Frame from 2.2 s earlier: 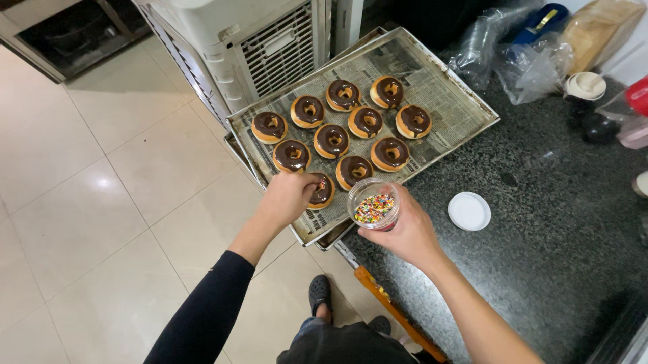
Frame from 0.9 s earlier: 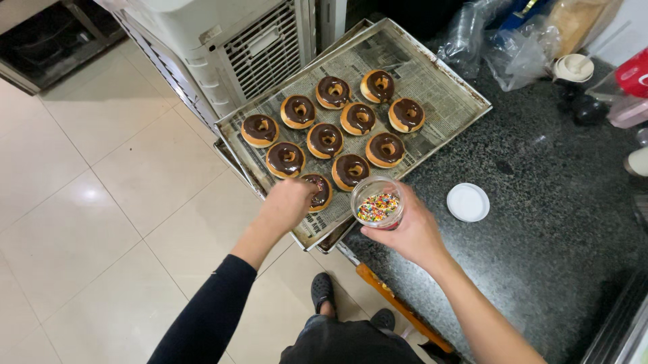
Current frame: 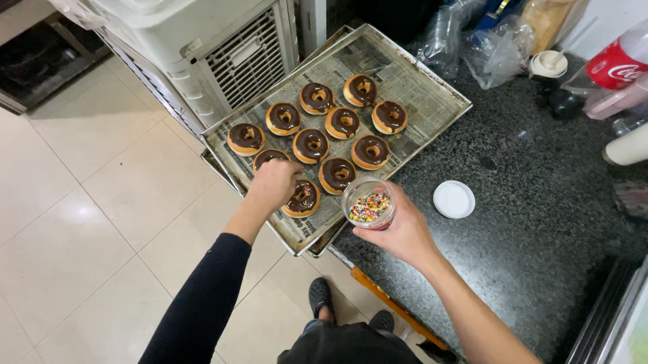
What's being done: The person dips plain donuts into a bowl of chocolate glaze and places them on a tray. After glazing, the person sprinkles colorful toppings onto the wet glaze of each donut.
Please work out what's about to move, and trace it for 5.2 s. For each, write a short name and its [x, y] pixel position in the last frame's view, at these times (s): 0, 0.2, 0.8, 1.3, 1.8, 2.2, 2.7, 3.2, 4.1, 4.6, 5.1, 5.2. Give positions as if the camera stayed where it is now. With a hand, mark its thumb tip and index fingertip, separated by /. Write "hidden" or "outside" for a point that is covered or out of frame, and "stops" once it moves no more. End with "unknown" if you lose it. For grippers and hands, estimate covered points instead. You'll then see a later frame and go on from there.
clear plastic jar of colorful sprinkles: [369, 205] [371, 204] [375, 225] [344, 194] [329, 152] [326, 148] [374, 161] [428, 212] stops
left hand: [291, 177]/[301, 171] [295, 175]/[303, 169] [363, 237]/[359, 232] [300, 179]/[302, 175] [267, 139]/[270, 136] [259, 146]/[261, 145] [285, 141]/[289, 136] [425, 206]/[432, 201] [403, 180]/[404, 177] [279, 155]/[283, 149] [263, 162]/[267, 157] [259, 158]/[263, 152]
right hand: [356, 232]/[379, 183] [360, 232]/[380, 185] [370, 258]/[375, 194] [336, 225]/[356, 162] [315, 179]/[346, 125] [308, 174]/[339, 123] [357, 187]/[395, 135] [411, 234]/[449, 190] [452, 174]/[452, 160] [353, 161]/[360, 136] [333, 160]/[336, 141] [329, 160]/[331, 143]

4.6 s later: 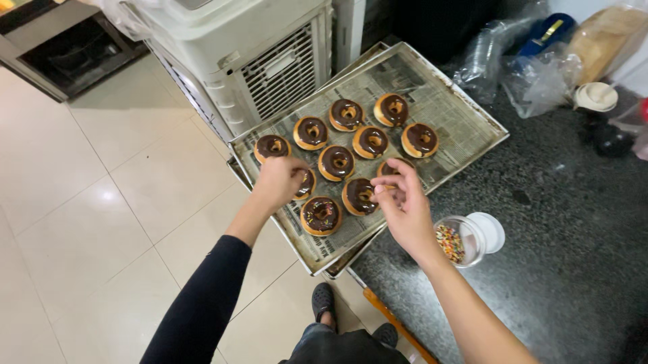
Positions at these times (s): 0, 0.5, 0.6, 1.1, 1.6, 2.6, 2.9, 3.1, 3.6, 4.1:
left hand: [303, 172]/[307, 166] [285, 177]/[290, 173] [282, 173]/[287, 167] [287, 178]/[297, 175] [273, 171]/[287, 164] [358, 176]/[358, 168] [461, 245]/[470, 243] [458, 242]/[455, 239] [451, 237]/[454, 233] [281, 134]/[283, 131]
right hand: [378, 189]/[388, 163] [358, 184]/[362, 165] [353, 184]/[357, 166] [342, 180]/[343, 167] [340, 178]/[342, 166] [479, 205]/[476, 195] [473, 242]/[473, 224] [476, 243]/[474, 223] [487, 205]/[483, 194] [366, 151]/[361, 144]

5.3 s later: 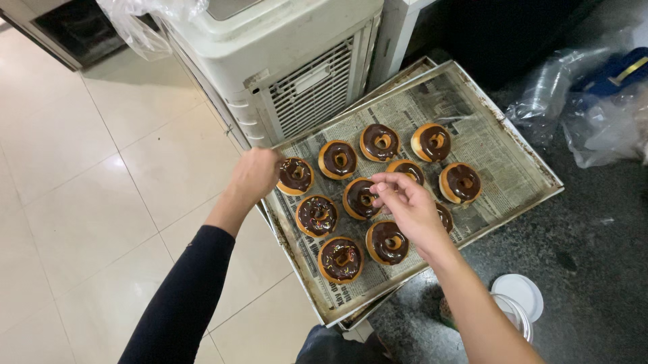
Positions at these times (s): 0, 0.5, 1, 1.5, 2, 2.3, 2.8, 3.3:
left hand: [277, 163]/[282, 159] [435, 264]/[441, 258] [491, 327]/[499, 326] [492, 329]/[498, 327] [342, 195]/[344, 187] [293, 175]/[297, 167] [273, 167]/[280, 161] [280, 163]/[282, 162]
right hand: [380, 187]/[373, 179] [508, 249]/[496, 240] [516, 313]/[504, 300] [531, 297]/[518, 286] [453, 233]/[439, 226] [403, 207]/[392, 202] [385, 196]/[375, 195] [398, 201]/[387, 197]

